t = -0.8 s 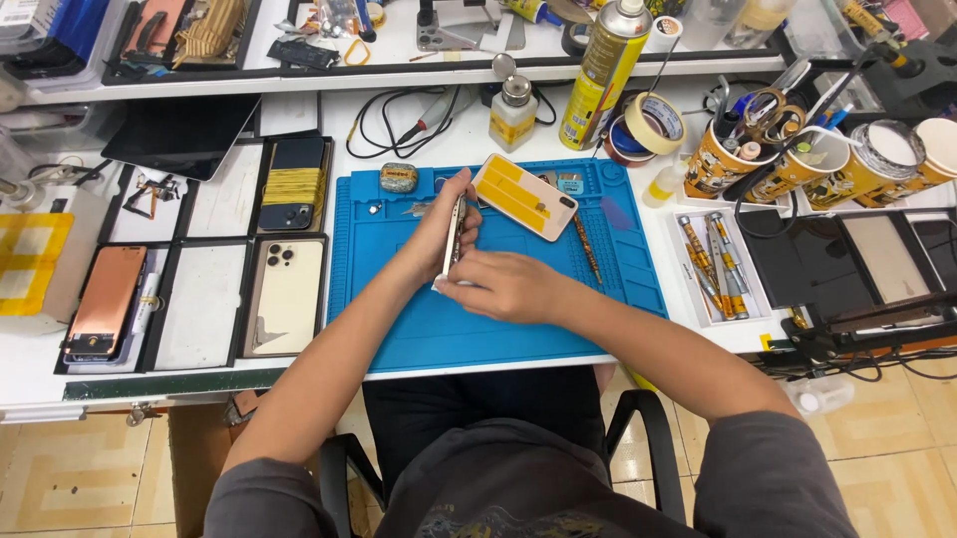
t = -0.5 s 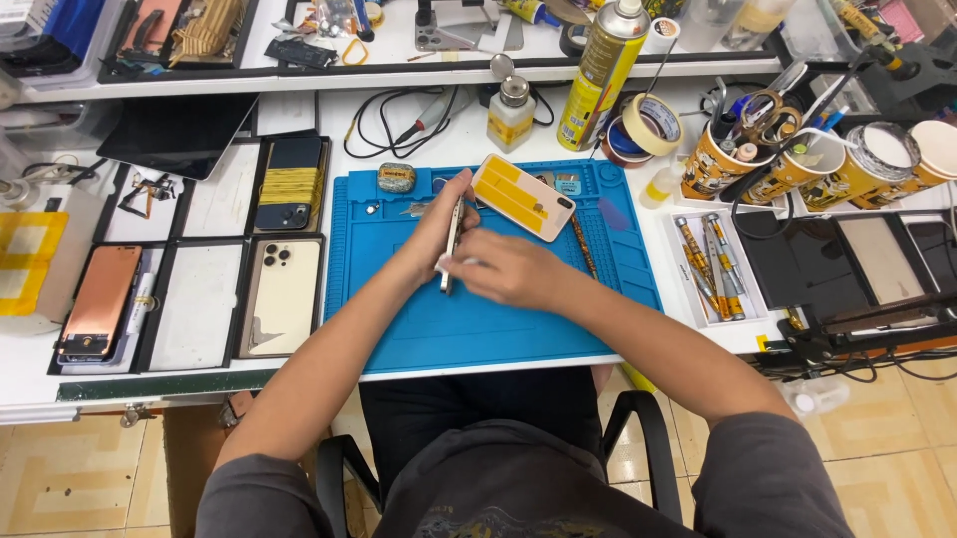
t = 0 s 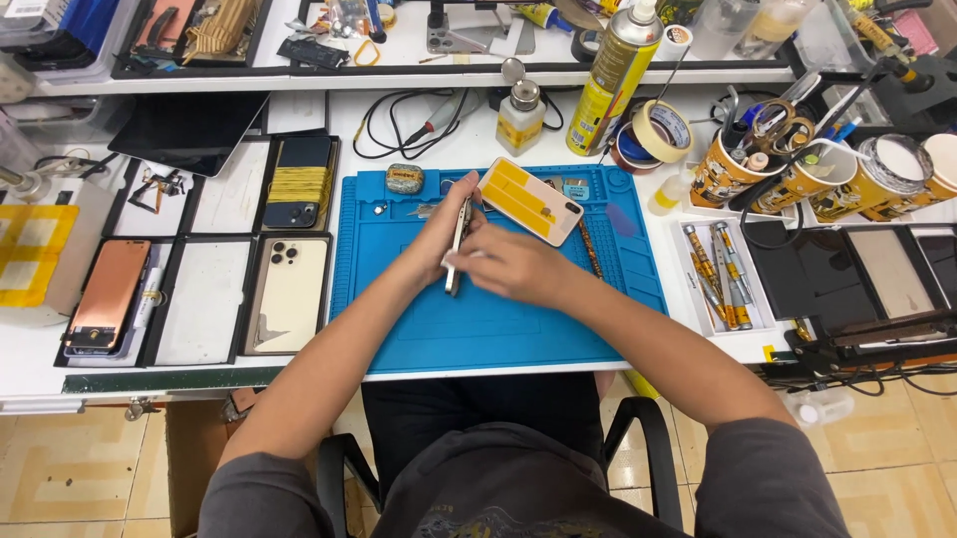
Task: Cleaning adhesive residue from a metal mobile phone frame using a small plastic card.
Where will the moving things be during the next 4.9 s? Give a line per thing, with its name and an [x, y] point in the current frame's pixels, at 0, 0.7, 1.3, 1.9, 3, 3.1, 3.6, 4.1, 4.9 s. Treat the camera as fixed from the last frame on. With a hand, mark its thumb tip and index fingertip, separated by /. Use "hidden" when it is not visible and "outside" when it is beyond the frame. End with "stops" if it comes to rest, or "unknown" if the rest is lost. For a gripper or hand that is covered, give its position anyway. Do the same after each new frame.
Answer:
small white plastic card: [447, 260] [450, 259] [446, 282] [452, 265] [454, 252] [444, 274] [457, 232] [449, 263] [442, 284]
right hand: [466, 270]/[455, 265] [468, 267]/[461, 266] [465, 293]/[455, 285] [471, 274]/[459, 273] [466, 260]/[460, 262] [459, 279]/[452, 278] [470, 239]/[462, 236] [464, 273]/[456, 272] [456, 291]/[442, 284]

